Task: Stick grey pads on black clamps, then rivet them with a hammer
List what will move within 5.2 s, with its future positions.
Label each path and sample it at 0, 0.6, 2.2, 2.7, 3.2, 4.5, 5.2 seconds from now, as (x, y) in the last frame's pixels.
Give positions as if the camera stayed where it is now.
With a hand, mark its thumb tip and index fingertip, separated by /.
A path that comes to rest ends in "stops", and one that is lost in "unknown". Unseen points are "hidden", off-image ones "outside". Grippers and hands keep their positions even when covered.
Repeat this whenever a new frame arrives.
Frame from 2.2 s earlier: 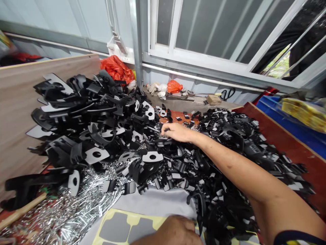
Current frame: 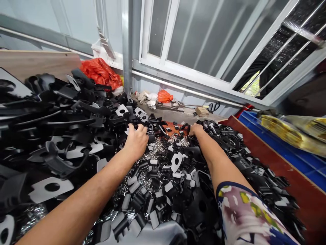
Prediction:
left hand: (144, 139)/(144, 140) (145, 140)/(145, 140) (148, 141)/(147, 143) (147, 142)/(147, 144) (148, 141)/(147, 144) outside outside
right hand: (188, 133)/(189, 130) (206, 144)/(204, 141) (187, 139)/(187, 138) (214, 169)/(201, 160) (218, 176)/(207, 171) outside outside

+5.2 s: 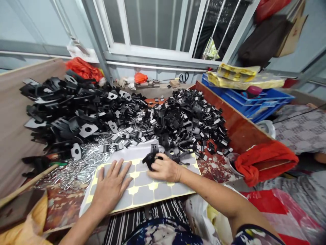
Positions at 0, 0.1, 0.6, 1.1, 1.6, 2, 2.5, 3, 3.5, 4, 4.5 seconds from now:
black plastic clamp: (151, 160) (159, 140) (170, 122) hidden hidden hidden hidden hidden hidden hidden hidden
black plastic clamp: (173, 154) (173, 154) (173, 154) (139, 185) (130, 187) (138, 178) (129, 199) (128, 198) (129, 194) (133, 202) hidden
grey adhesive pad: (143, 196) (143, 196) (143, 196) (143, 196) (143, 196) outside (148, 188) (147, 187) (146, 193) (146, 205) hidden
left hand: (128, 176)/(130, 163) (128, 176)/(130, 164) (124, 177)/(126, 165) (139, 193)/(143, 162) (140, 176)/(139, 160) (147, 174)/(144, 160) (131, 176)/(141, 171) (130, 176)/(141, 171) (144, 188)/(138, 174) (145, 201)/(144, 184) (121, 150)/(117, 136)
right hand: (155, 171)/(150, 177) (158, 151)/(151, 153) (170, 128)/(164, 124) (149, 177)/(150, 173) (151, 204)/(145, 208) outside/(135, 243) (152, 183)/(158, 182) (150, 182)/(156, 182) (150, 186)/(151, 185) (149, 193)/(149, 185) (170, 147)/(166, 143)

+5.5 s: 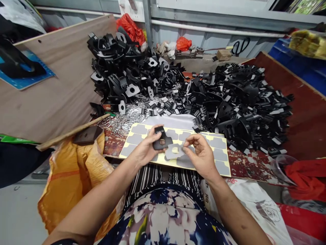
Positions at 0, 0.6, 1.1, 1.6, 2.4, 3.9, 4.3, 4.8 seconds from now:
black plastic clamp: (161, 139) (170, 144) (168, 144) (151, 67) hidden hidden hidden hidden
black plastic clamp: hidden hidden hidden (228, 128) (157, 128) (172, 140) (163, 86) hidden
black plastic clamp: hidden hidden hidden hidden hidden hidden (242, 144) (196, 139)
grey adhesive pad: (173, 135) (173, 135) (173, 135) (173, 135) (173, 135) (173, 151) hidden hidden
left hand: (163, 133)/(162, 127) (165, 133)/(171, 132) (176, 145)/(167, 137) (146, 72)/(141, 60) (164, 129)/(157, 120) (180, 142)/(171, 133) (159, 81)/(159, 79) (196, 140)/(191, 123)
right hand: (184, 147)/(188, 142) (180, 146)/(183, 142) (177, 149)/(176, 138) (235, 131)/(227, 124) (185, 140)/(179, 133) (179, 145)/(178, 134) (243, 142)/(246, 143) (205, 138)/(208, 138)

